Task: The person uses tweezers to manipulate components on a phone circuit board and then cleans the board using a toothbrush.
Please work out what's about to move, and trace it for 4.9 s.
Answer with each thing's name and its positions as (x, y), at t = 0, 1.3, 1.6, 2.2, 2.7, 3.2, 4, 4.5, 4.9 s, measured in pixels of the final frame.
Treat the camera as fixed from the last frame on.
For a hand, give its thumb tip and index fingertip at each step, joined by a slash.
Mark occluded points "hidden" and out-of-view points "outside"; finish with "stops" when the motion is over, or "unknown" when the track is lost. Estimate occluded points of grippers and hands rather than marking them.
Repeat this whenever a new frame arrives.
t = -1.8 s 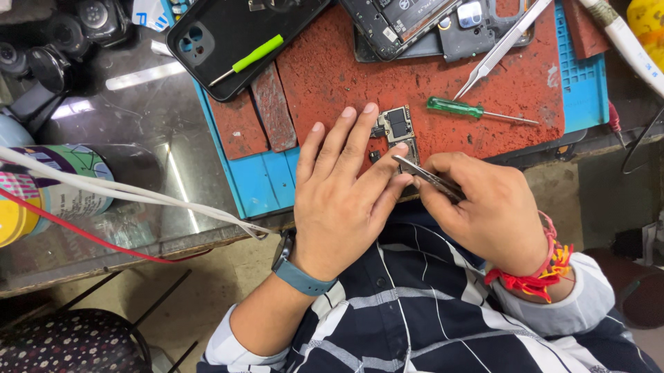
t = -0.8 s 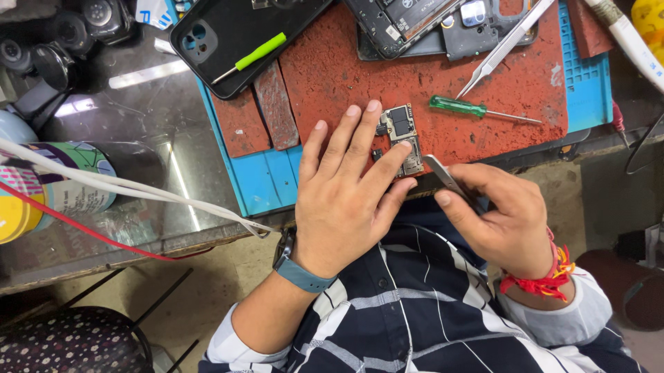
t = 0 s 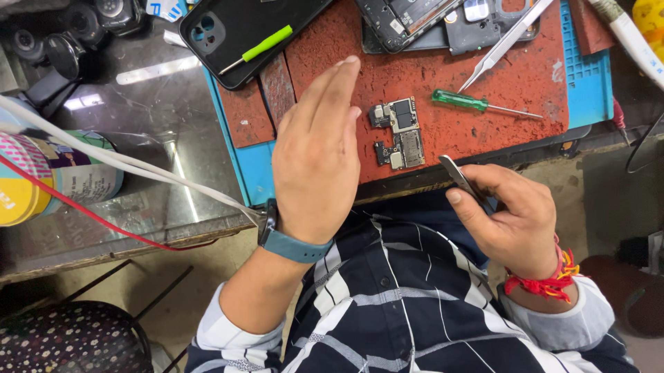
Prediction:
metal tweezers with perforated handle: (467, 186) (488, 186) (489, 184) (453, 128) (444, 121) stops
paper cup of tea: hidden hidden hidden hidden hidden hidden hidden (616, 261) (543, 343)
left hand: (354, 108)/(350, 64) (410, 173)/(397, 126) (414, 179)/(405, 128) (409, 174)/(401, 128) (410, 172)/(400, 130) stops
right hand: (452, 191)/(459, 172) (479, 196)/(498, 144) (471, 200)/(485, 161) (438, 154)/(444, 93) (629, 126)/(657, 116) (660, 105)/outside outside/(663, 134) outside/(642, 297) outside/(653, 332)

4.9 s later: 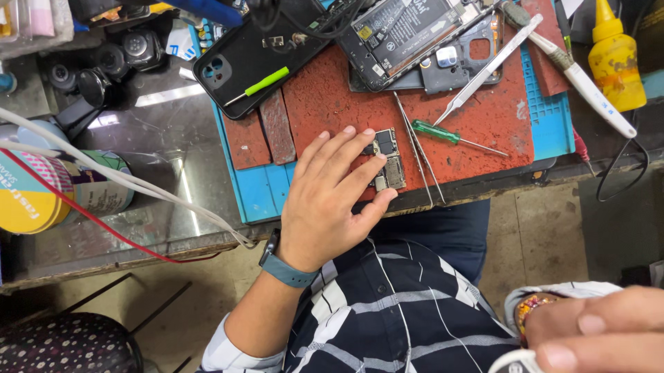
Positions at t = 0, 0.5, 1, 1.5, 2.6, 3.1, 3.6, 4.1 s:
paper cup of tea: (519, 364) (539, 352) (562, 338) (590, 322) hidden hidden hidden hidden
right hand: (637, 340)/(620, 354) (638, 362)/outside outside (637, 329)/(610, 322) (635, 135)/(642, 125) (627, 138)/(641, 126) (548, 191)/(574, 178) (418, 185)/(426, 158)

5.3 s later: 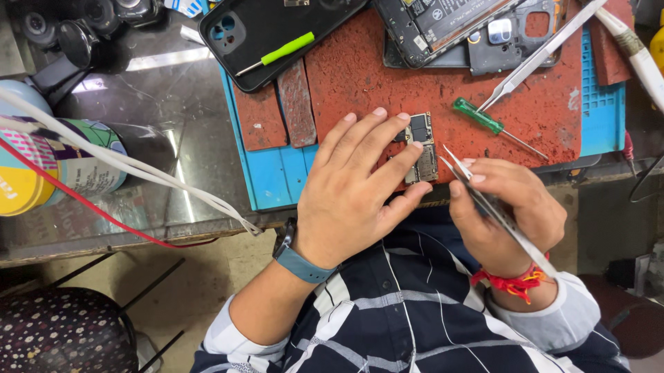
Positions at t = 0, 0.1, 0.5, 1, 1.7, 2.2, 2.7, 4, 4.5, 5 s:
metal tweezers with perforated handle: (498, 214) (501, 212) (498, 203) (518, 211) (525, 215) (525, 217) (531, 216) (527, 217) (515, 214) (514, 211)
right hand: (454, 177)/(479, 176) (454, 176)/(479, 174) (453, 169)/(476, 164) (462, 180)/(484, 172) (463, 191)/(490, 178) (464, 190)/(492, 178) (470, 192)/(496, 176) (462, 190)/(481, 182) (451, 191)/(470, 181) (450, 189)/(468, 178)

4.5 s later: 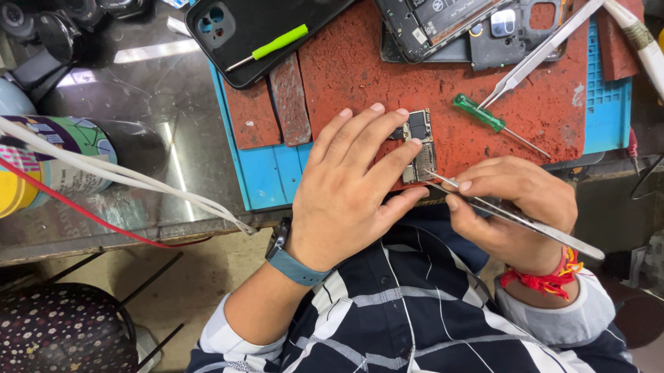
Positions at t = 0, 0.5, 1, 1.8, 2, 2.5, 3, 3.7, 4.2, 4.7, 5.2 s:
metal tweezers with perforated handle: (515, 216) (514, 212) (527, 215) (530, 213) (533, 209) (532, 210) (533, 208) (532, 224) (491, 237) (514, 233) (510, 226)
right hand: (450, 190)/(469, 180) (448, 188)/(467, 178) (463, 188)/(480, 180) (464, 187)/(481, 178) (466, 186)/(482, 179) (466, 186)/(483, 180) (465, 184)/(483, 177) (486, 195)/(507, 187) (457, 217)/(478, 206) (486, 223)/(491, 209) (475, 209)/(481, 203)

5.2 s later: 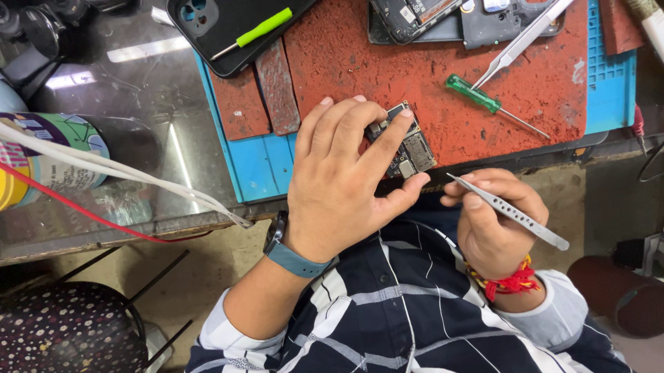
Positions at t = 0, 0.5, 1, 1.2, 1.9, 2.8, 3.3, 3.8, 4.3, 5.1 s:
phone circuit board: (407, 140) (411, 139) (410, 138) (411, 138) (409, 138) (408, 137) (410, 137) (410, 137) (411, 135) (404, 126)
metal tweezers with perforated handle: (509, 211) (501, 208) (497, 209) (493, 219) (490, 223) (504, 196) (500, 218) (505, 217) (512, 208) (500, 211)
left hand: (419, 176)/(403, 116) (424, 174)/(400, 118) (427, 173)/(400, 116) (428, 173)/(399, 113) (427, 172)/(400, 115) (425, 169)/(399, 115) (429, 170)/(400, 112) (430, 171)/(399, 113) (433, 177)/(406, 101) (423, 167)/(402, 117)
right hand: (473, 195)/(480, 189) (468, 190)/(482, 180) (462, 186)/(479, 179) (456, 188)/(473, 182) (457, 192)/(466, 188) (479, 182)/(475, 176) (467, 192)/(478, 183) (471, 190)/(479, 186) (477, 187)/(482, 182) (469, 193)/(474, 184)

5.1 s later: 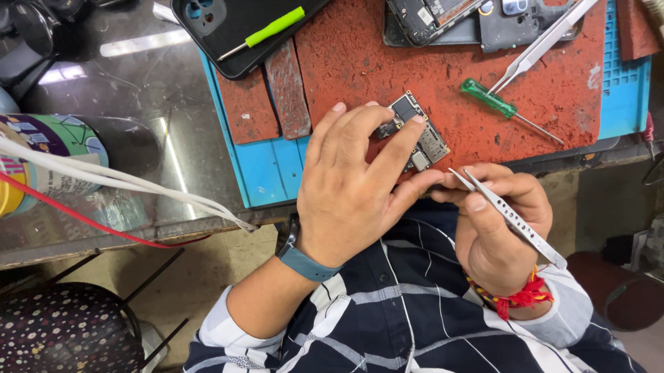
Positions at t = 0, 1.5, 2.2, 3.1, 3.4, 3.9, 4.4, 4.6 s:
phone circuit board: (416, 131) (434, 162) (428, 168) (422, 143) (421, 147) (413, 142) (422, 150) (422, 150)
metal tweezers with perforated handle: (513, 218) (559, 218) (536, 220) (600, 133) (617, 110) (617, 20) (625, 22) (625, 22)
white toothbrush: (659, 16) (659, 16) (659, 16) (659, 16) (659, 16) (659, 16) outside outside
left hand: (435, 173)/(416, 123) (431, 203)/(428, 138) (429, 193)/(419, 128) (429, 179)/(422, 109) (411, 186)/(434, 123) (412, 182)/(415, 119) (400, 184)/(433, 135) (401, 182)/(429, 134)
right hand: (480, 199)/(485, 189) (515, 205)/(530, 183) (491, 202)/(507, 183) (643, 154)/(617, 161) (595, 120)/(618, 95) (641, 80)/outside (663, 67)/outside outside

